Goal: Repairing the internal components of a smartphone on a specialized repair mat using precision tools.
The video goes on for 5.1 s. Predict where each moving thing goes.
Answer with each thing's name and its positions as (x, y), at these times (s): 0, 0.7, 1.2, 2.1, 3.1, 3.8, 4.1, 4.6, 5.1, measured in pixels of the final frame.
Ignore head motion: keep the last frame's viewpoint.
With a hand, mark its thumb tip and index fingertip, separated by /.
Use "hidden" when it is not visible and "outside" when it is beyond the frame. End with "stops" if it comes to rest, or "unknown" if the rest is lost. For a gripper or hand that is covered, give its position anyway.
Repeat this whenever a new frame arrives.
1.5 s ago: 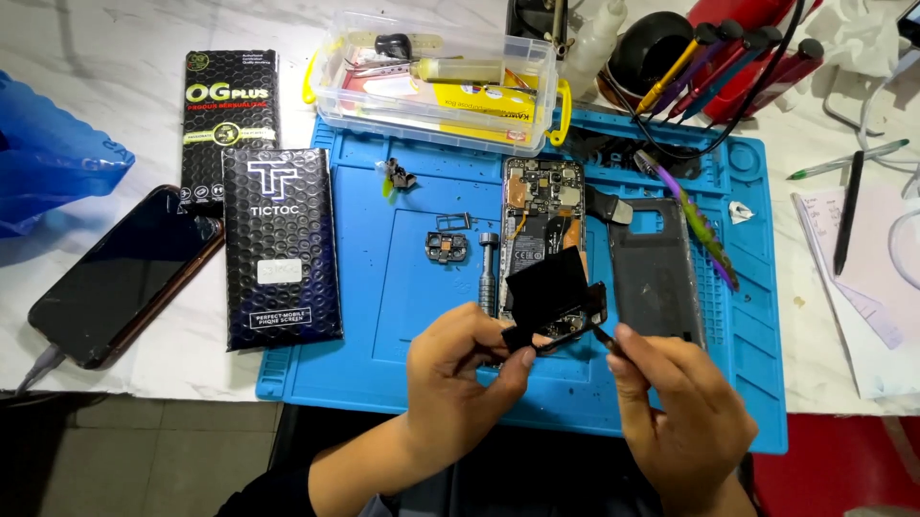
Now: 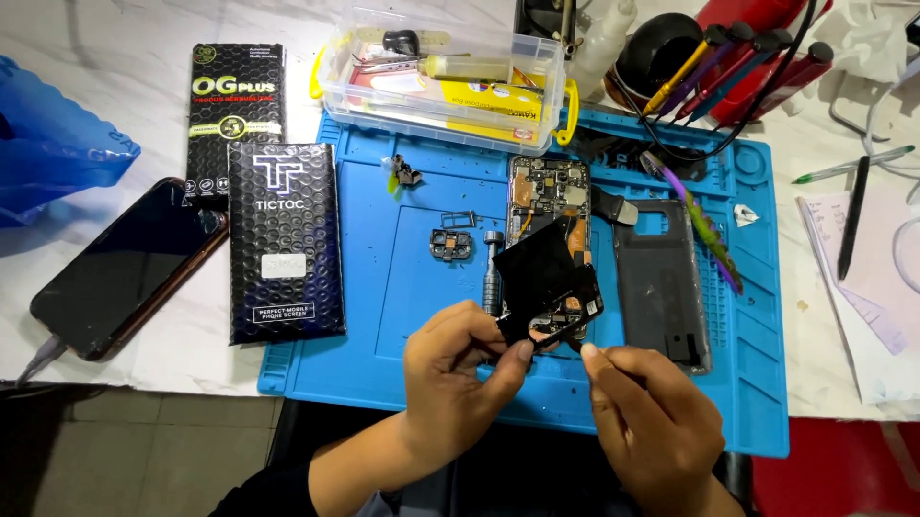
right hand: (593, 365)/(587, 352) (579, 371)/(575, 365) (578, 369)/(575, 352) (583, 369)/(580, 355) (576, 364)/(574, 354) (590, 357)/(589, 351) (574, 358)/(565, 352) (571, 365)/(566, 352) (590, 360)/(588, 350)

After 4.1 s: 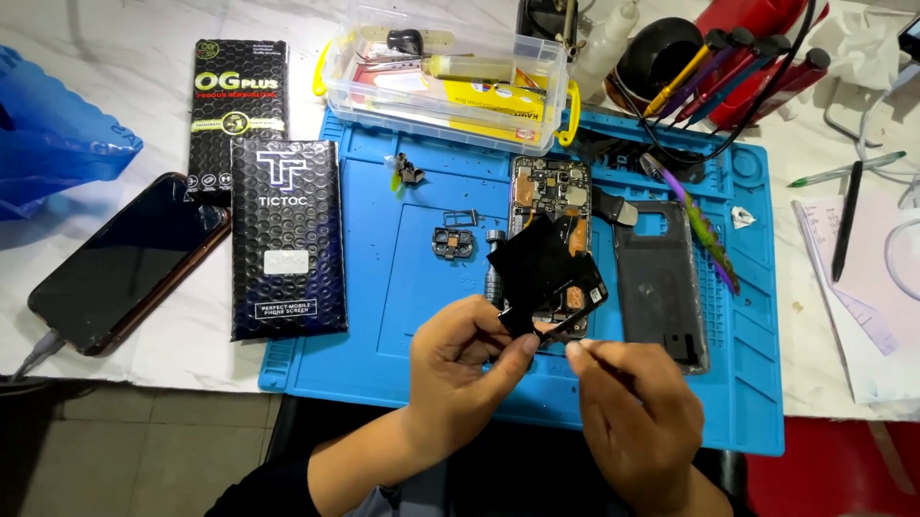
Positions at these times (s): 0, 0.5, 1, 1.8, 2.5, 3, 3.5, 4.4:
black phone motherboard cover with film sheet: (543, 276) (541, 275) (555, 283) (561, 287) (552, 281) (541, 306) (546, 306) (524, 290)
left hand: (532, 337)/(504, 351) (531, 333)/(505, 351) (537, 342)/(511, 352) (543, 341)/(520, 351) (536, 338)/(517, 337) (537, 344)/(508, 351) (546, 351)/(514, 355) (544, 353)/(520, 332)
right hand: (579, 356)/(570, 350) (575, 363)/(571, 350) (594, 358)/(593, 348) (576, 358)/(569, 345) (597, 361)/(590, 340) (575, 365)/(565, 345) (577, 369)/(557, 350) (577, 361)/(569, 341)

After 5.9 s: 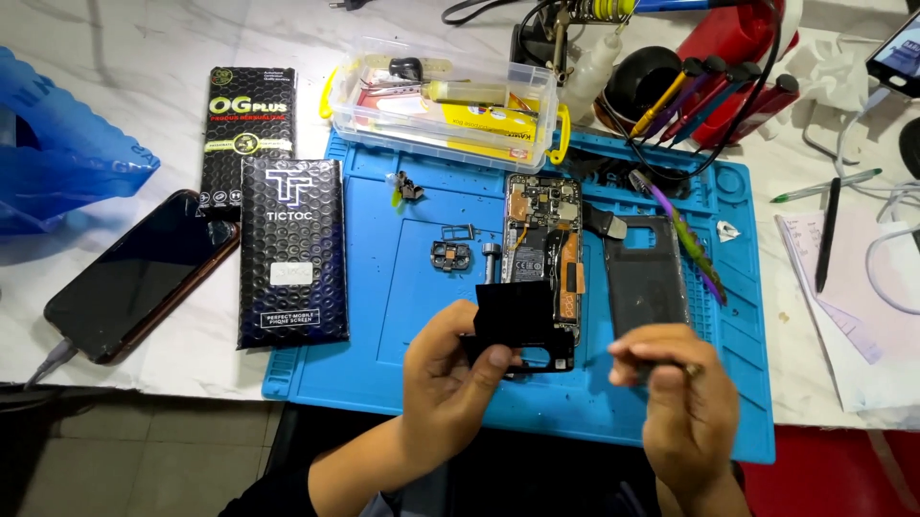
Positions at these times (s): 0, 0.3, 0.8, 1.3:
black phone motherboard cover with film sheet: (517, 327) (468, 299) (451, 261) (473, 276)
thin metal precision blade tool: (658, 368) (697, 369) (633, 312) (647, 319)
left hand: (502, 347)/(507, 343) (454, 323)/(433, 280) (430, 288)/(446, 240) (426, 295)/(456, 252)
right hand: (664, 366)/(635, 352) (699, 364)/(669, 363) (652, 338)/(640, 305) (678, 347)/(680, 309)

